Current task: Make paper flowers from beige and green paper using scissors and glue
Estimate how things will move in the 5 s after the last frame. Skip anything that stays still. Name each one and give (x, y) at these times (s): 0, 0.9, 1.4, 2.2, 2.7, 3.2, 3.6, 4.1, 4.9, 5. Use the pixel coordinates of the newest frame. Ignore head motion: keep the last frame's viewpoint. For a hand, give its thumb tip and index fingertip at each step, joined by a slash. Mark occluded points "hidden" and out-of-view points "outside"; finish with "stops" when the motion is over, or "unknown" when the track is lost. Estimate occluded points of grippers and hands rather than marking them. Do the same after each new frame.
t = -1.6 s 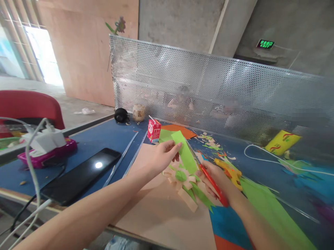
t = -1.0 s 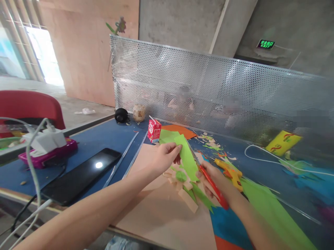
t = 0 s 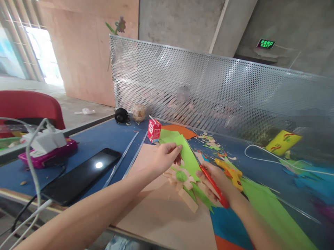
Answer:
red and yellow scissors: (208, 178) (208, 177) (208, 177) (207, 175) (211, 166) (191, 174) (176, 171) (173, 172) (211, 125) (209, 128)
wide green paper strip: (187, 156) (189, 159) (189, 159) (189, 159) (174, 144) (162, 138) (160, 136) (157, 136) (168, 143) (168, 143)
left hand: (183, 146)/(181, 159) (185, 150)/(182, 163) (185, 150)/(182, 164) (186, 152)/(184, 165) (171, 138)/(170, 145) (159, 134)/(160, 139) (156, 133)/(157, 139) (154, 132)/(155, 138) (165, 136)/(160, 143) (164, 137)/(160, 143)
right hand: (191, 171)/(203, 175) (192, 171)/(202, 174) (192, 171)/(201, 174) (193, 171)/(201, 173) (201, 165)/(207, 164) (187, 176)/(190, 169) (173, 175)/(176, 168) (169, 177)/(171, 169) (208, 127)/(212, 125) (205, 127)/(210, 126)

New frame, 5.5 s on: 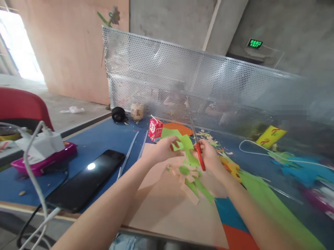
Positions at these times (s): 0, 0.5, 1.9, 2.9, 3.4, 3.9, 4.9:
red and yellow scissors: (197, 144) (206, 151) (216, 146) (207, 155) (222, 145) (226, 143) (216, 146)
wide green paper strip: (188, 149) (196, 154) (208, 147) (197, 157) (210, 142) (215, 138) (191, 149)
left hand: (182, 154)/(181, 147) (171, 165)/(178, 156) (186, 174)/(190, 156) (183, 196)/(199, 192) (190, 151)/(190, 150) (211, 123)/(209, 129) (184, 133)/(180, 137)
right hand: (189, 151)/(195, 147) (198, 155)/(201, 152) (209, 149)/(213, 145) (196, 155)/(200, 156) (211, 144)/(215, 148) (216, 140)/(220, 143) (204, 146)/(209, 146)

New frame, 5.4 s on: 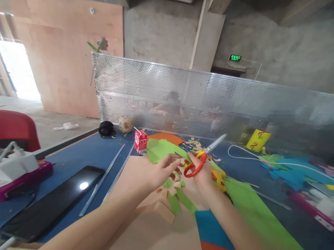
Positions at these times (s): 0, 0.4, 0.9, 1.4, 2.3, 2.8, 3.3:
red and yellow scissors: (201, 158) (191, 160) (188, 172) (186, 175) stops
wide green paper strip: (177, 152) (170, 147) (149, 134) (152, 134) (153, 138) (154, 134) (154, 133)
left hand: (182, 161)/(182, 164) (171, 155)/(168, 159) (155, 140)/(155, 142) (158, 142)/(157, 143) (158, 141)/(160, 142) (162, 144)/(158, 140) (161, 145)/(161, 144)
right hand: (189, 153)/(193, 156) (175, 160)/(182, 159) (176, 168)/(182, 167) (172, 172)/(180, 172) stops

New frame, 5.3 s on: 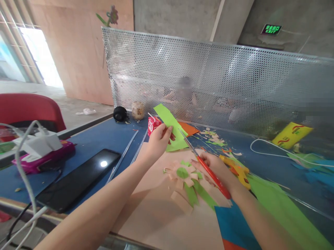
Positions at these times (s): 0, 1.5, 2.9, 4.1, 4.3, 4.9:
wide green paper strip: (170, 122) (170, 122) (172, 124) (176, 127) stops
left hand: (173, 127)/(172, 134) (173, 129)/(174, 134) (172, 130)/(172, 134) (177, 132)/(176, 142) stops

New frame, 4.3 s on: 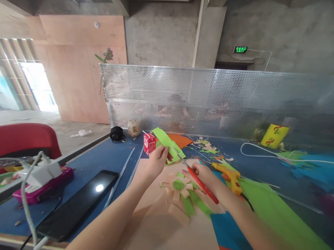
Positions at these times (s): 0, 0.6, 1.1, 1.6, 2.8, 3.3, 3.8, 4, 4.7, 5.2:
wide green paper strip: (168, 142) (168, 142) (168, 142) (168, 143) (168, 145) (170, 145) (170, 146) (170, 146) (172, 149) (174, 151)

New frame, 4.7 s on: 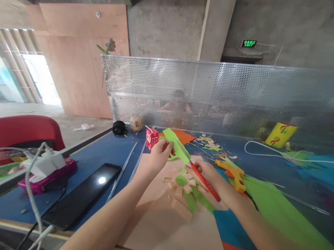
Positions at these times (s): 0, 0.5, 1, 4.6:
red and yellow scissors: (198, 174) (199, 173) (198, 173) (218, 151)
wide green paper strip: (175, 144) (178, 146) (177, 146) (176, 155)
right hand: (185, 166)/(195, 173) (184, 168)/(193, 171) (183, 168)/(193, 172) (212, 140)/(211, 150)

